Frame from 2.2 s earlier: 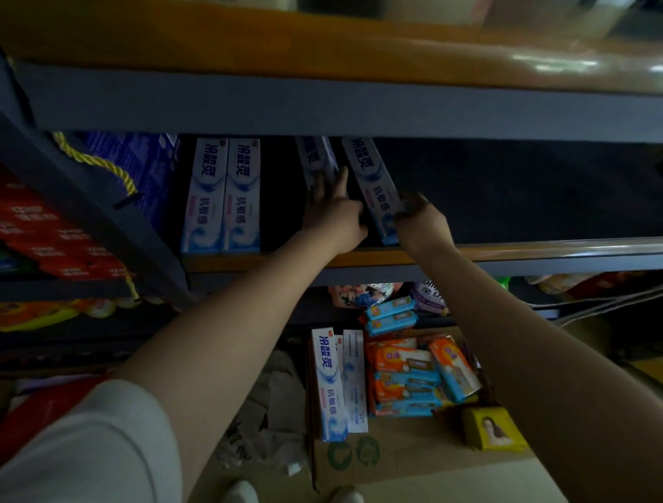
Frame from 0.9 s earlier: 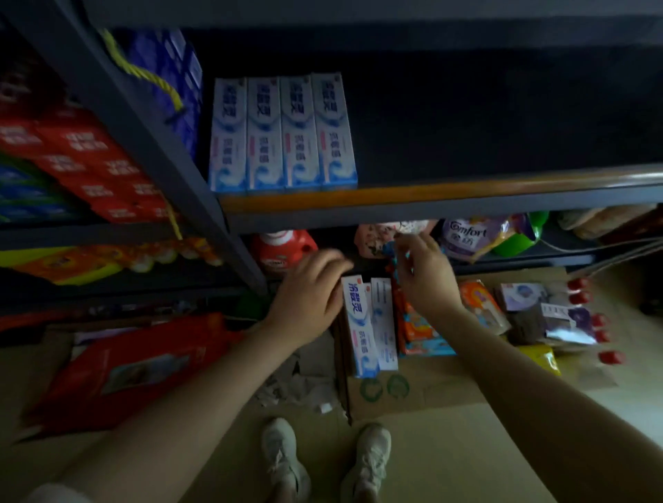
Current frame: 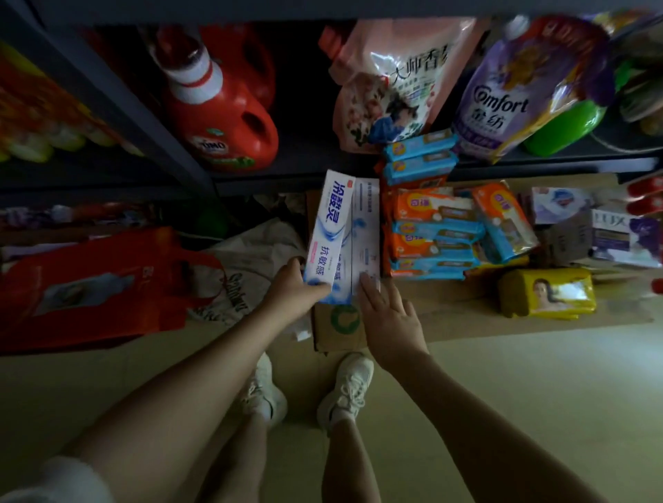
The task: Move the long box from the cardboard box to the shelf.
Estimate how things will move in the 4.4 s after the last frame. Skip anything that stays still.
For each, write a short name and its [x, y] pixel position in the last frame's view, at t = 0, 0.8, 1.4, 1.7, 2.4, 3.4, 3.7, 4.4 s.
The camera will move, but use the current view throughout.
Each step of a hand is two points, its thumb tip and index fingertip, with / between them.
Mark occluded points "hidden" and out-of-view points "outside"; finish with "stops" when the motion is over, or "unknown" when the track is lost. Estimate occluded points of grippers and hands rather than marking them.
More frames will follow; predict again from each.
long blue-white toothpaste box: [329, 234] [302, 244] outside outside outside outside stops
long blue-white toothpaste box: [366, 230] [369, 279] hidden outside outside outside stops
long blue-white toothpaste box: [345, 264] [345, 264] [345, 264] [345, 264] [345, 264] [345, 264] [338, 240] [295, 72]
left hand: [331, 285]/[313, 270] [296, 311]/[292, 286] [176, 67]/outside outside outside [228, 245]/[240, 237] [244, 281]/[251, 284] [274, 89]/[299, 79]
right hand: [369, 314]/[360, 274] [361, 313]/[369, 318] unknown

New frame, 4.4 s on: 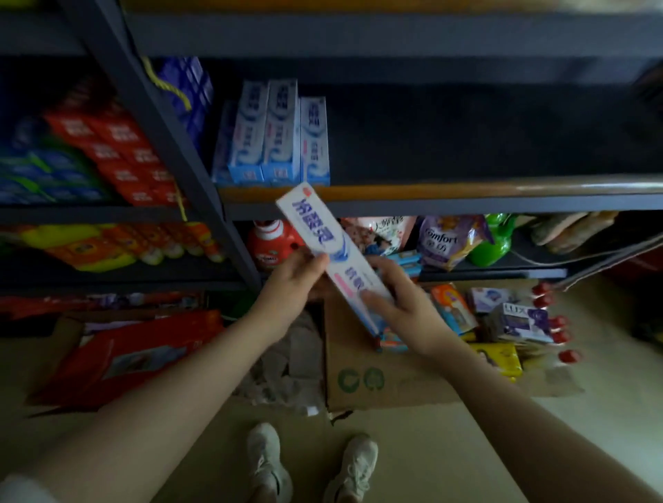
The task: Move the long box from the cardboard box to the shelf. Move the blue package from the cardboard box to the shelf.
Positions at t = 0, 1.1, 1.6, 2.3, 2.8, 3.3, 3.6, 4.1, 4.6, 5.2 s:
long blue-white toothpaste box: [334, 257] [316, 137] [320, 136] [315, 124] stops
orange and blue soap pack: [403, 299] [403, 299] [403, 299] [403, 299] [403, 299] [433, 301] [435, 297] [432, 267] [410, 139] [379, 106]
orange and blue soap pack: [405, 322] [405, 322] [405, 322] [405, 322] [405, 322] [407, 326] [407, 334] [391, 307] [358, 153] [335, 126]
left hand: [325, 258]/[333, 254] [284, 172]/[283, 130] [282, 170]/[282, 131] [343, 296]/[352, 293] [390, 316]/[373, 294] [403, 328]/[385, 307] [396, 339]/[378, 320] [386, 305]/[372, 286] [343, 140]/[330, 129] [321, 112]/[306, 87]
right hand: [357, 291]/[359, 263] [310, 149]/[321, 143] [315, 172]/[321, 126] [419, 280]/[412, 269] [410, 317]/[413, 286] [439, 324]/[443, 290] [437, 307]/[429, 303] [449, 279]/[436, 265] [416, 147]/[422, 121] [386, 82]/[384, 65]

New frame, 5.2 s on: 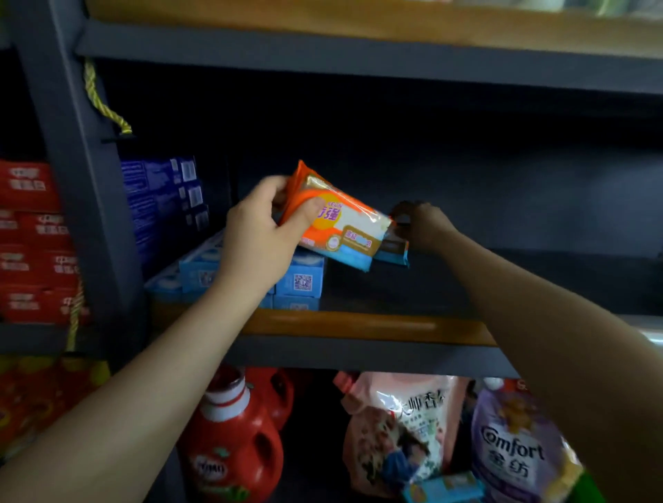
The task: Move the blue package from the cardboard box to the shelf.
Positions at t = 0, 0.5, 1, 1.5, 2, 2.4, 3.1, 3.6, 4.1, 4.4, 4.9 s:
orange and blue soap pack: [390, 247] [340, 225] [340, 225] hidden hidden hidden hidden hidden hidden hidden hidden
orange and blue soap pack: [337, 218] [384, 246] [377, 242] [371, 233] [371, 233] [371, 233] [371, 233] [371, 233] [371, 233] [371, 233] hidden
orange and blue soap pack: outside outside outside outside outside outside outside outside outside [404, 343] [405, 254]
orange and blue soap pack: outside outside outside outside outside outside outside outside outside [482, 417] [477, 246]
left hand: [318, 195]/[303, 176] [326, 246]/[314, 224] [321, 259]/[298, 258] [281, 265]/[269, 242] [263, 288]/[256, 241] [343, 451]/[355, 430] outside outside outside/[377, 472] [385, 345]/[376, 302] [408, 235]/[407, 211]
right hand: [396, 222]/[392, 211] [394, 250]/[397, 226] [379, 252]/[386, 219] [309, 240]/[313, 224] [284, 278]/[278, 241] [418, 472]/[414, 459] outside outside outside [479, 470]/[493, 362] [470, 281]/[488, 216]

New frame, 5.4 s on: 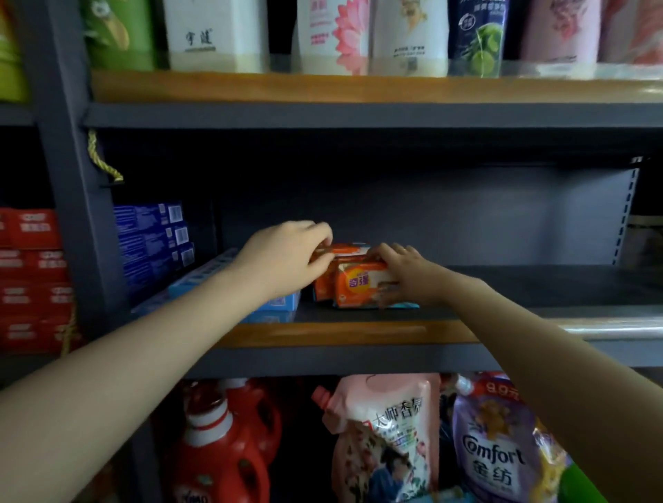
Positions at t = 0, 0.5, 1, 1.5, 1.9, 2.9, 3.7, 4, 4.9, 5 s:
orange and blue soap pack: [373, 285] [347, 280] [338, 288] stops
orange and blue soap pack: outside outside outside outside outside outside outside [318, 404] [287, 292] [310, 276]
orange and blue soap pack: outside outside outside outside outside outside outside [422, 345] [339, 281] [347, 255]
left hand: [334, 250]/[325, 240] [314, 319]/[299, 269] [319, 315]/[312, 275] outside outside/[396, 487] outside outside/[333, 477] [310, 372]/[296, 334] [259, 253]/[244, 238] [283, 250]/[269, 218]
right hand: [373, 301]/[366, 252] [347, 285]/[351, 251] [380, 255]/[380, 240] outside outside outside outside [439, 368]/[451, 324] [301, 293]/[299, 267] [324, 288]/[323, 250]

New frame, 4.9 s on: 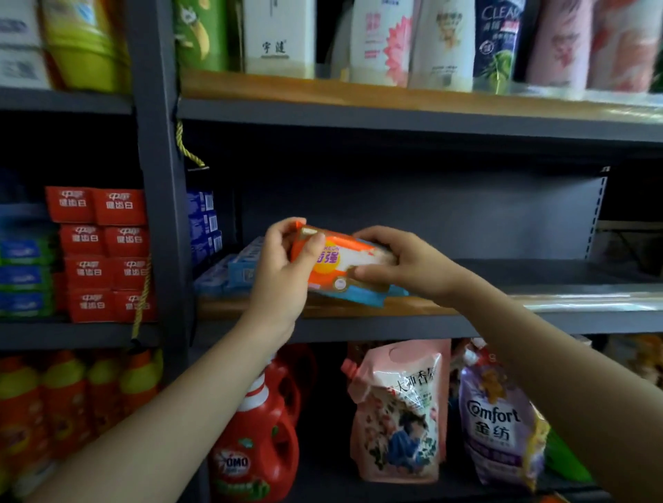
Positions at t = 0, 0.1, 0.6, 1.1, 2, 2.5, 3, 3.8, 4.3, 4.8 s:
orange and blue soap pack: [340, 267] [360, 254] [381, 250] [377, 275] [375, 275] stops
orange and blue soap pack: [381, 259] [388, 237] [401, 233] [370, 253] [372, 251] [372, 251] hidden hidden hidden hidden
orange and blue soap pack: outside outside outside outside outside outside outside outside outside [407, 318]
orange and blue soap pack: outside outside outside outside outside outside outside outside [475, 426] [410, 257]
left hand: [320, 233]/[307, 219] [340, 231]/[328, 204] [329, 273]/[320, 244] [304, 255]/[292, 226] [277, 272]/[274, 258] [369, 415]/[378, 406] outside outside outside [366, 337]/[376, 287]
right hand: [353, 267]/[348, 247] [371, 264]/[370, 233] [398, 252]/[397, 224] [377, 271]/[375, 235] [388, 262]/[388, 244] [460, 426]/[449, 421] outside outside [479, 432]/[458, 389] [416, 262]/[406, 228]

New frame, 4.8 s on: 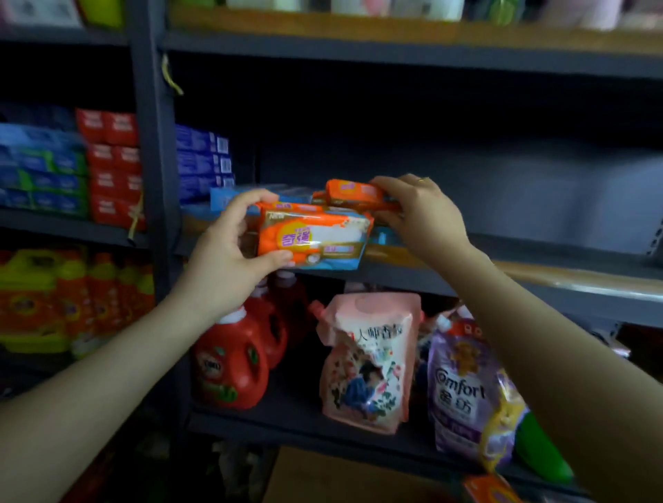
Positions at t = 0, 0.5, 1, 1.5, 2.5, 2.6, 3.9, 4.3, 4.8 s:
orange and blue soap pack: [314, 238] [323, 198] [371, 207] [364, 223] [346, 223] stops
orange and blue soap pack: [359, 196] [378, 194] [365, 196] [351, 198] [351, 198] [351, 198] hidden hidden hidden
orange and blue soap pack: [492, 491] hidden hidden hidden hidden hidden [502, 435] [390, 342] [305, 223]
left hand: [292, 258]/[283, 201] [309, 212]/[297, 161] [338, 196]/[343, 170] [339, 211]/[337, 203] [318, 204]/[310, 188] [324, 215]/[317, 192] [450, 407]/[450, 415] [373, 347]/[368, 317] [286, 220]/[276, 196]
right hand: [376, 207]/[372, 172] [371, 180]/[364, 182] [389, 203]/[394, 179] [371, 224]/[386, 192] [372, 219]/[371, 194] [394, 216]/[399, 185] [522, 500]/[509, 397] [416, 338]/[410, 290] [355, 206]/[347, 196]

